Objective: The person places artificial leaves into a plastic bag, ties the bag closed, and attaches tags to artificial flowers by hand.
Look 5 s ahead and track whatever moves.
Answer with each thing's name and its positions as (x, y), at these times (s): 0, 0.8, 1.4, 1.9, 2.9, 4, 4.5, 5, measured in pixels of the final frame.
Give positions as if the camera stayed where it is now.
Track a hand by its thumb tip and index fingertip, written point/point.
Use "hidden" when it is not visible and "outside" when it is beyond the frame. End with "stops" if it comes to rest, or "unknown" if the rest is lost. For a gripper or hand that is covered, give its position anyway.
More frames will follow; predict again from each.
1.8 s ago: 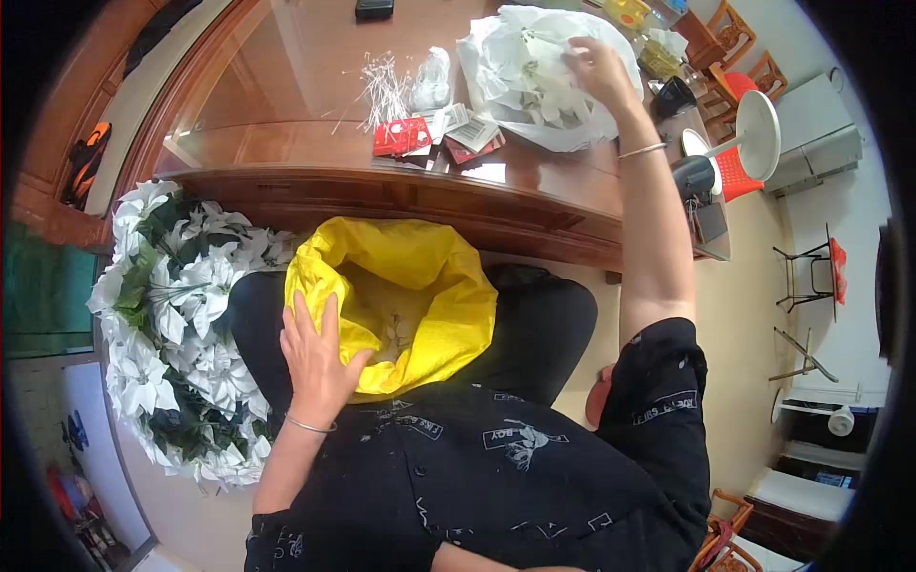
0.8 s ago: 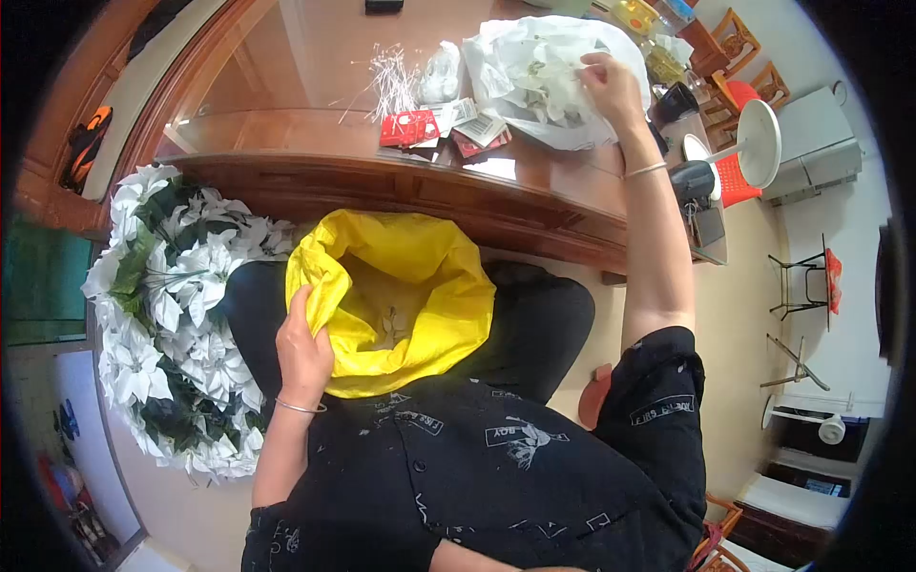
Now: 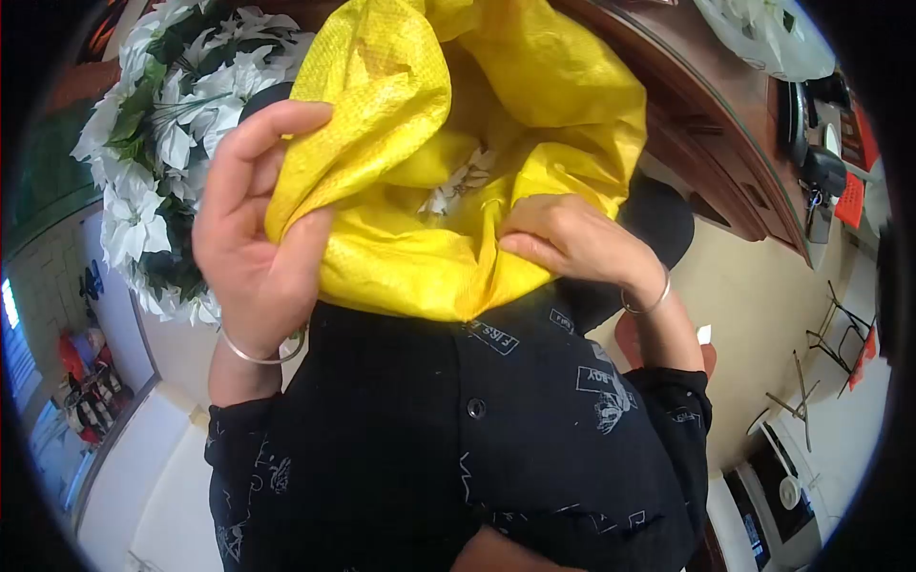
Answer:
yellow woven sack: (455, 157) (441, 168) (442, 163) (450, 147) (467, 134) stops
white plastic bag with red print: (766, 31) (766, 31) (766, 31) (766, 31) hidden outside hidden hidden
handful of white artificial leaves: (458, 183) hidden hidden (516, 123) (773, 48) hidden hidden hidden
left hand: (309, 207)/(299, 109) (340, 253)/(358, 143) (313, 257)/(324, 164) (356, 210)/(378, 150) outside unknown
right hand: (510, 248)/(511, 235) (452, 190)/(444, 181) (467, 158)/(458, 150) (518, 129)/(512, 119) unknown

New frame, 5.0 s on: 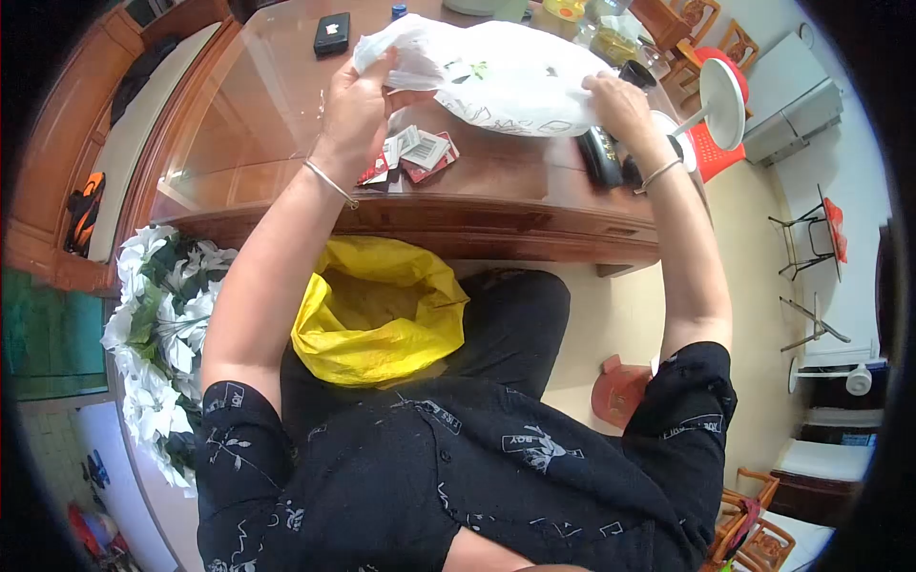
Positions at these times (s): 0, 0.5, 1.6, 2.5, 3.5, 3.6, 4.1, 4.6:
white plastic bag with red print: (508, 79) (524, 99) (546, 79) (529, 373) (489, 367) (470, 373) (450, 369) (432, 361)
left hand: (391, 49)/(414, 40) (398, 67)/(424, 57) outside (570, 260)/(571, 236) (514, 295)/(508, 281) (513, 321)/(521, 297) (517, 321)/(517, 308) (477, 302)/(484, 306)
right hand: (591, 96)/(593, 91) (590, 122)/(593, 121) (663, 85)/(660, 81) (576, 290)/(576, 182) (533, 354)/(541, 305) (486, 355)/(497, 305) (446, 281)/(434, 264) (474, 357)/(491, 330)

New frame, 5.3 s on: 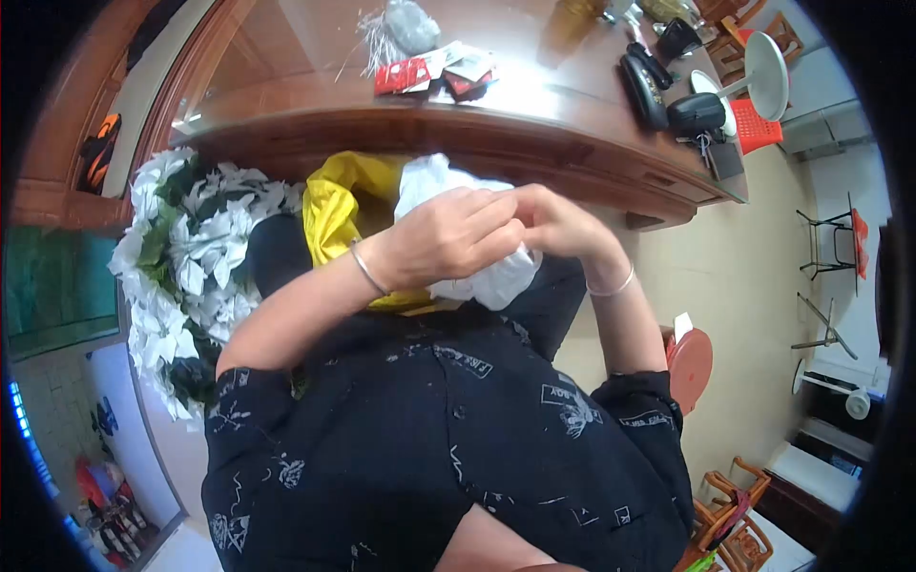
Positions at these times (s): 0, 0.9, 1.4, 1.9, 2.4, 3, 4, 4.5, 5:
yellow woven sack: (364, 222) (364, 222) (364, 222) (389, 226) (387, 228) (370, 222) (590, 247) (707, 272) (716, 356)
white plastic bag with red print: (465, 236) (469, 237) (572, 205) (626, 56) (608, 50) stops
left hand: (497, 244)/(508, 229) (437, 236)/(436, 231) (401, 229)/(383, 193) (337, 242)/(311, 215) (327, 260)/(320, 233) (314, 252)/(294, 222) unknown
right hand: (503, 244)/(475, 219) (545, 242)/(550, 216) (648, 188)/(648, 175) (673, 33)/(677, 31) (487, 218)/(497, 206) (457, 200)/(452, 194) unknown

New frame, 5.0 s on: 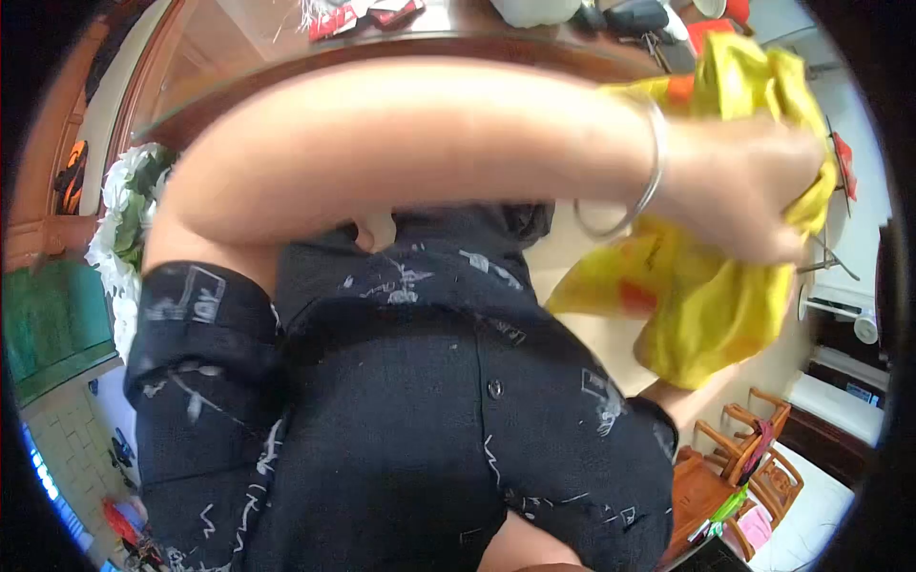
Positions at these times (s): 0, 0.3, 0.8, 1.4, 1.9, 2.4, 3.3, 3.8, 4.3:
yellow woven sack: (708, 236) (630, 232) (581, 196) stops
white artificial poinsettia bouquet: hidden hidden hidden hidden (373, 439) (373, 439) (373, 439) (368, 442) (397, 443)
left hand: (785, 254)/(774, 207) (640, 221)/(642, 178) (251, 246)/(254, 246) (331, 337)/(336, 348) (351, 349)/(358, 361) (389, 351)/(398, 361) (382, 396)/(374, 410) (382, 405)/(375, 408) (391, 396)/(390, 398)
right hand: (771, 269)/(772, 251) (689, 268)/(690, 262) (559, 200)/(559, 196) (512, 206)/(515, 209) (494, 183)/(498, 184) (473, 173)/(475, 171) (418, 146)/(415, 141) (268, 256)/(279, 257) (157, 491)/(197, 479)

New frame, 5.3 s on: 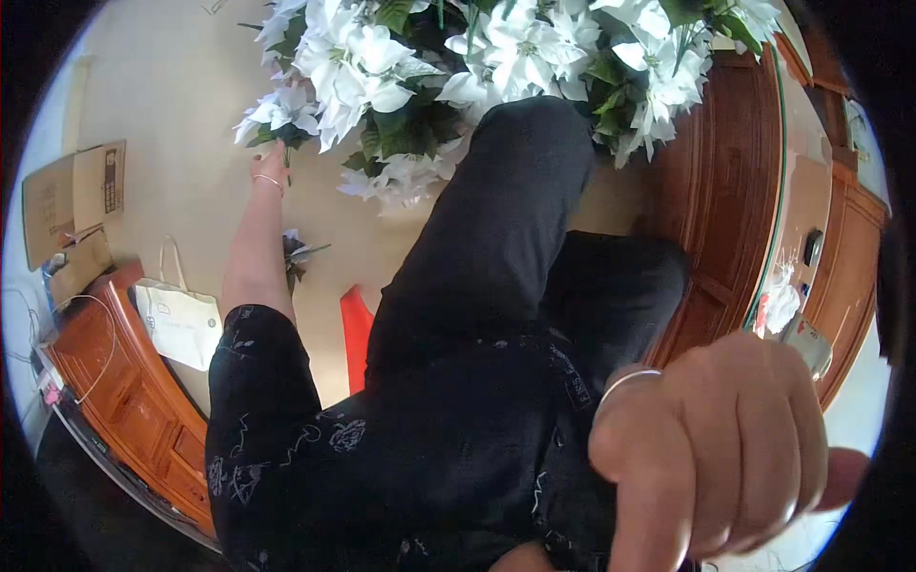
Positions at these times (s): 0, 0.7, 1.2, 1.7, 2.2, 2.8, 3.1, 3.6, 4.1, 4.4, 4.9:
white artificial poinsettia bouquet: (279, 119) (274, 108) (236, 136) (694, 253) (685, 274) (680, 266) (675, 265) (672, 262) (746, 289) stops
thin white plastic tag fastener: hidden hidden hidden hidden hidden hidden hidden (773, 296) (786, 330) (781, 342) (769, 347)
left hand: (281, 144)/(270, 155) (269, 142)/(270, 146) (172, 238)/(182, 222) (665, 312)/(677, 321) (628, 333)/(648, 297) (641, 320)/(640, 309) (635, 319)/(634, 308) (631, 328)/(624, 313) (673, 401)/(677, 393) (741, 368)/(757, 362) (752, 328)/(767, 324)

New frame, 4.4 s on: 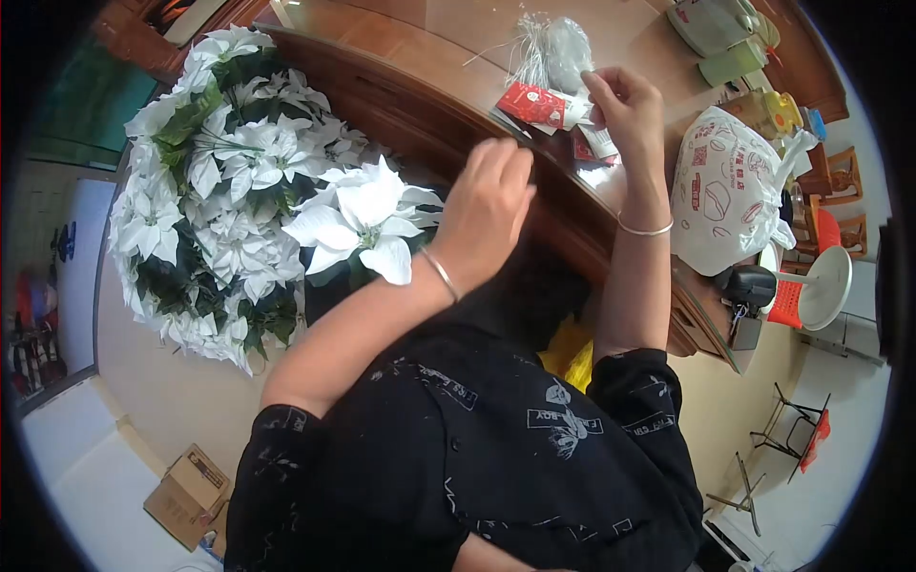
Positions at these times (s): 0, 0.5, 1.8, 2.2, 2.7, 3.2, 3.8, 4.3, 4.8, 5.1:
thin white plastic tag fastener: (584, 77) (585, 103) (549, 96) (535, 97) (534, 96) (533, 96) (534, 99) (539, 117) stops
left hand: (528, 194)/(530, 162) (519, 135)/(523, 106) (519, 126)/(517, 121) (527, 125)/(527, 104) (526, 126)/(526, 97) (524, 121)/(527, 94) (529, 119)/(527, 94) (529, 121)/(531, 106) (517, 104)/(517, 96) (507, 91)/(506, 83)
right hand: (587, 77)/(587, 85) (592, 106)/(593, 109) (554, 96)/(553, 105) (539, 93)/(535, 108) (538, 93)/(531, 105) (538, 93)/(530, 106) (540, 98)/(533, 108) (544, 105)/(540, 121) stops

